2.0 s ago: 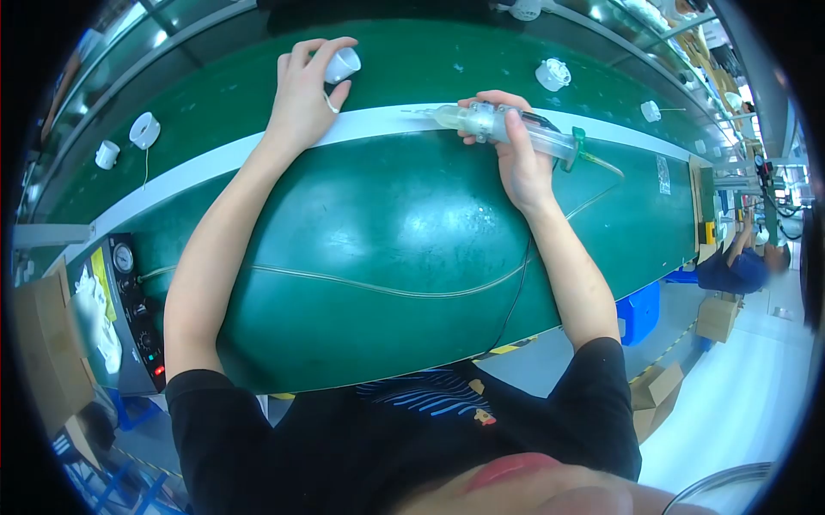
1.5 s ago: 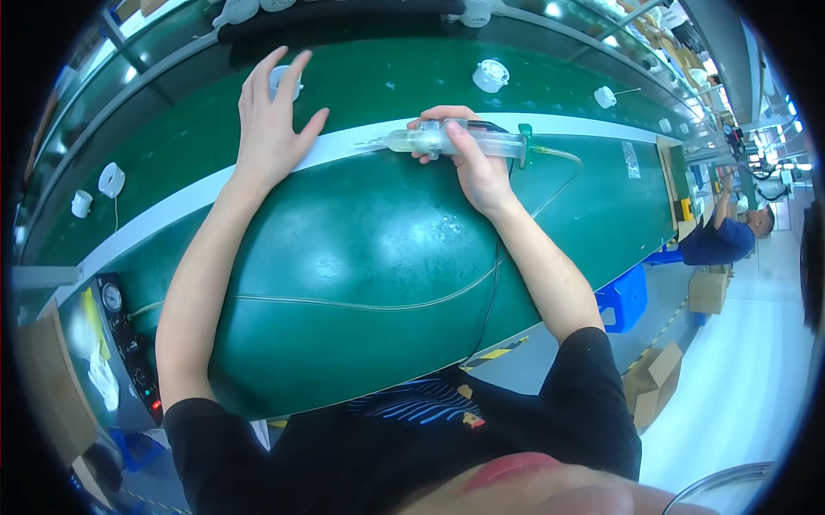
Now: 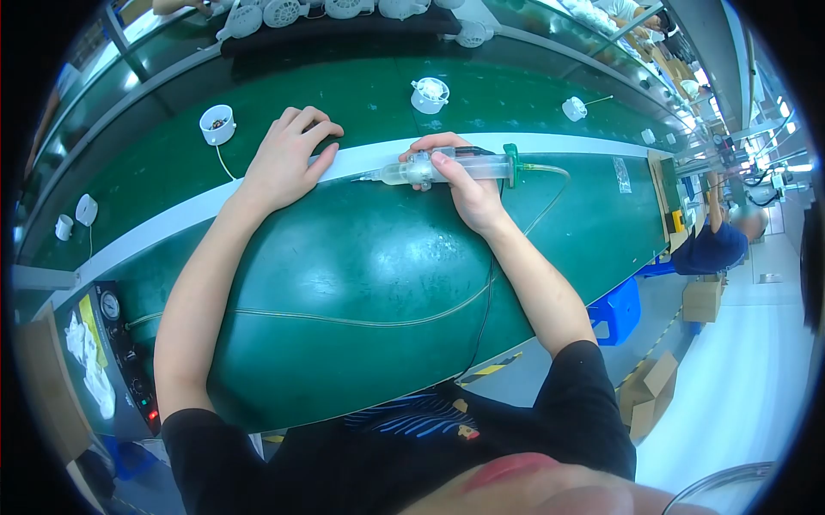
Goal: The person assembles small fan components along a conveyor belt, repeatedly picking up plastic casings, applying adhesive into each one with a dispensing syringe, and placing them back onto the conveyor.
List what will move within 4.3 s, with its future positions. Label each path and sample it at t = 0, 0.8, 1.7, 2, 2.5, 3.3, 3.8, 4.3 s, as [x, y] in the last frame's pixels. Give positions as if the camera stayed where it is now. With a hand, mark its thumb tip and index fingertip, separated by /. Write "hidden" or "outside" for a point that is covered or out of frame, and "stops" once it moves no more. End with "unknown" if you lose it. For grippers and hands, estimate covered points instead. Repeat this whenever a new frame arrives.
white plastic fan casing with wire: [429, 94] [429, 94] [429, 94] [322, 113] [343, 147] [345, 151] [345, 152] [312, 114]
right hand: [435, 152]/[414, 147] [438, 155]/[417, 148] [431, 156]/[412, 149] [431, 157]/[412, 150] [443, 146]/[420, 134] [427, 156]/[418, 132] [427, 157]/[419, 133] [447, 140]/[428, 126]

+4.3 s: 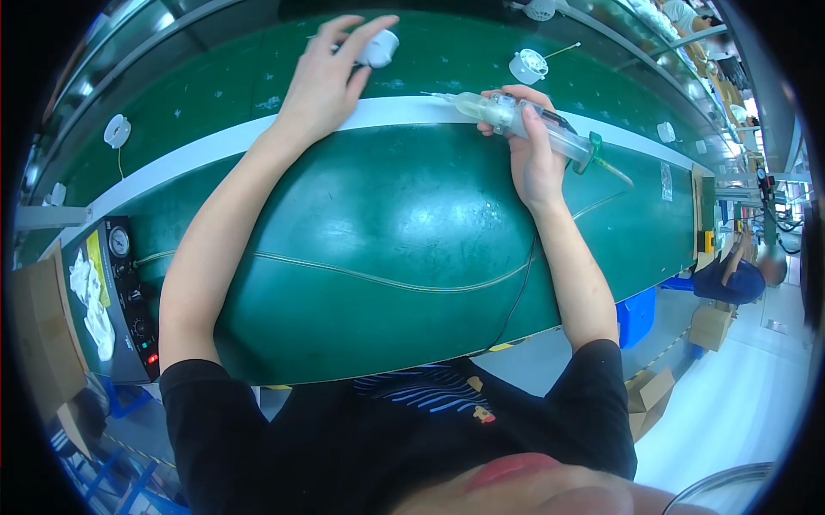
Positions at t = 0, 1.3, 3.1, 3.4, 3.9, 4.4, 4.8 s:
white plastic fan casing with wire: [378, 49] [237, 35] stops
white plastic fan casing with wire: [528, 66] [528, 66] [354, 49] [401, 86] [412, 103] stops
left hand: [387, 74]/[393, 30] [384, 91]/[391, 82] [360, 66]/[355, 19] [391, 99]/[405, 49] [399, 127]/[427, 81] stops

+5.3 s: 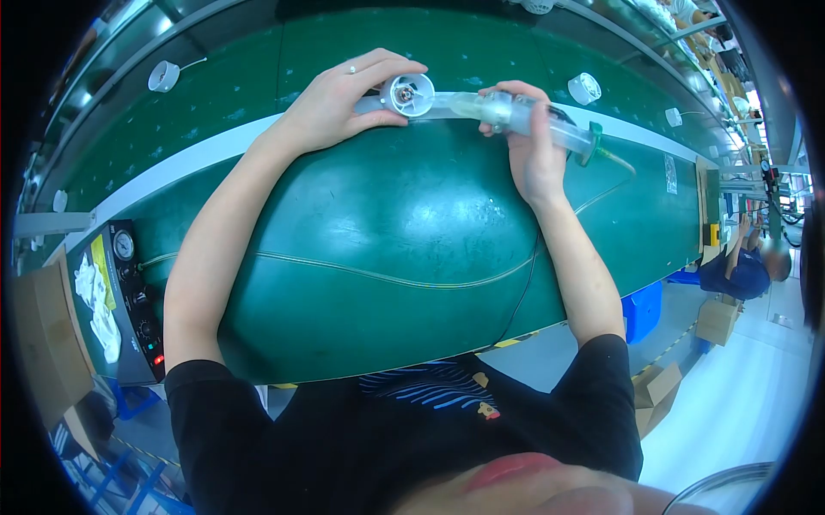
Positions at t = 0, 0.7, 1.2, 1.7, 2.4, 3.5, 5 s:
white plastic fan casing with wire: [410, 94] [140, 109] stops
white plastic fan casing with wire: [584, 88] [584, 88] [584, 88] [584, 88] [584, 88] [584, 88] [408, 95]
left hand: [398, 116]/[419, 71] [384, 83]/[404, 69] [380, 87]/[389, 81] [378, 83]/[385, 78] [380, 84]/[386, 78] [403, 113]/[418, 96] [399, 123]/[424, 75]
right hand: [537, 100]/[499, 84] [562, 93]/[495, 90] [559, 92]/[493, 92] [558, 93]/[495, 90] [563, 92]/[506, 66] [560, 92]/[490, 97] [509, 110]/[491, 90]

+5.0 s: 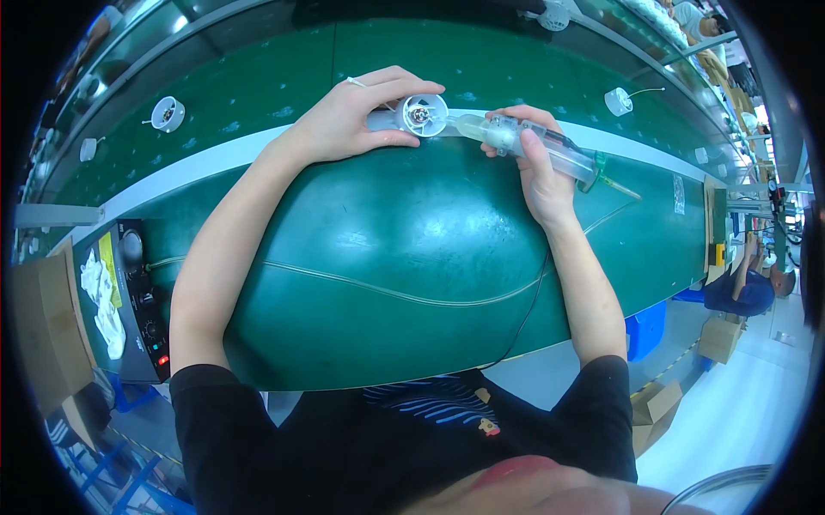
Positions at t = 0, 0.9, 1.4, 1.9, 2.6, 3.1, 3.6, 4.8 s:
clear adhesive dispensing syringe: [535, 144] [527, 146] [510, 136] [520, 171] stops
white plastic fan casing with wire: [423, 115] [422, 100] [373, 64] stops
white plastic fan casing with wire: hidden hidden hidden hidden [595, 35] [701, 149] [705, 254] [721, 256]
left hand: [412, 141]/[438, 93] [408, 111]/[430, 67] [423, 115]/[457, 87] [446, 128]/[460, 110] [485, 121]/[493, 115] [507, 117]/[510, 116] [525, 120]/[521, 114] [563, 130]/[564, 122]
right hand: [521, 132]/[504, 111] [526, 130]/[509, 109] [527, 128]/[505, 116] [632, 249]/[595, 281] [585, 48]/[583, 23] [672, 152]/[685, 140] [695, 249]/[694, 254] [700, 244]/[704, 244]

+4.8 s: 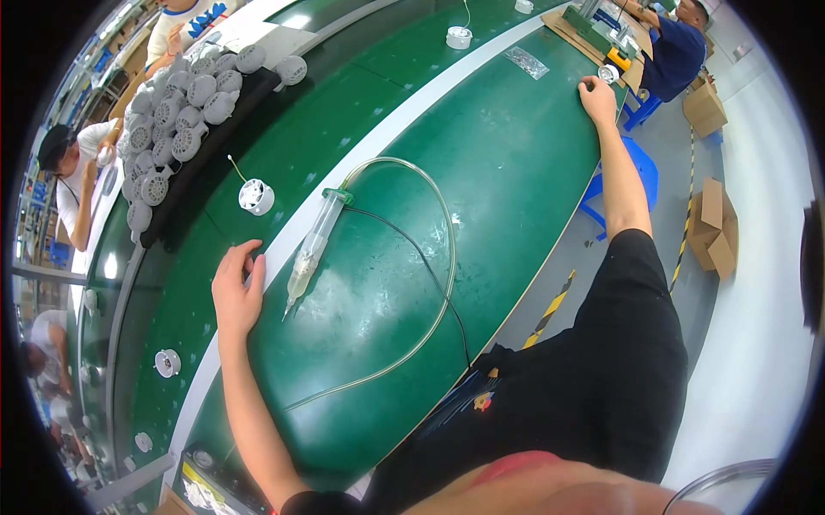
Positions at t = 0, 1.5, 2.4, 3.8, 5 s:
clear adhesive dispensing syringe: [316, 243] [316, 243] [313, 143] [309, 191] [309, 197]
white plastic fan casing with wire: [255, 196] [233, 220] [254, 192] [290, 209] [291, 208]
white plastic fan casing with wire: [607, 75] [588, 51] stops
left hand: [256, 259]/[256, 246] [253, 221]/[231, 202] [266, 192]/[252, 176] [302, 230]/[288, 195] [306, 219]/[287, 190]
right hand: [580, 81]/[586, 74] [518, 100]/[512, 91] [348, 115]/[338, 109] [335, 159]/[322, 154] [336, 160]/[326, 159]

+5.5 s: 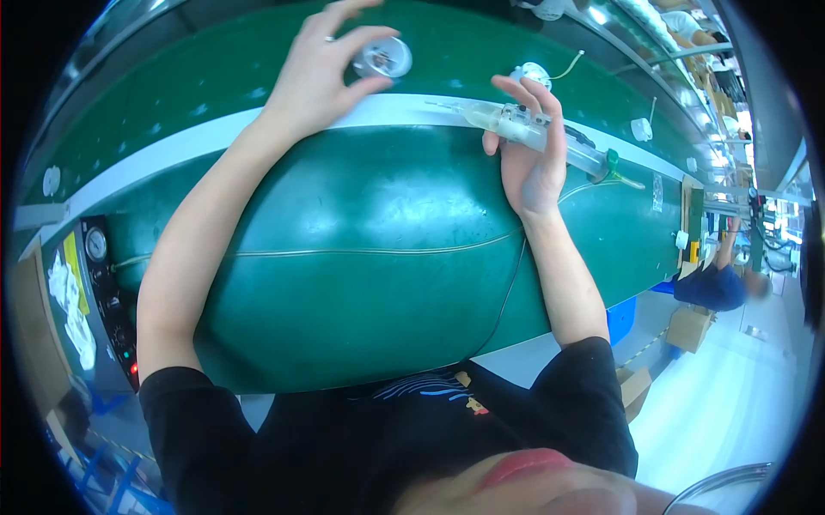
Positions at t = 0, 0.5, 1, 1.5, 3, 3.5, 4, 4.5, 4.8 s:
clear adhesive dispensing syringe: [541, 138] [560, 119] [520, 142] [523, 136] [514, 142] [515, 146] [527, 140] hidden hidden
white plastic fan casing with wire: [383, 58] [180, 71] stops
white plastic fan casing with wire: [530, 77] [411, 68] [388, 85] [410, 99] [353, 22] [235, 29] hidden hidden hidden
left hand: [391, 84]/[404, 39] [393, 91]/[415, 50] [388, 111]/[411, 60] [399, 125]/[422, 78] [377, 72]/[393, 46] [372, 51]/[385, 33] unknown
right hand: [558, 115]/[522, 82] [593, 104]/[540, 72] [535, 130]/[502, 100] [514, 128]/[493, 103] [521, 122]/[484, 113] [548, 117]/[486, 112] [563, 110]/[498, 108] [551, 105]/[488, 102] [548, 106]/[488, 105]

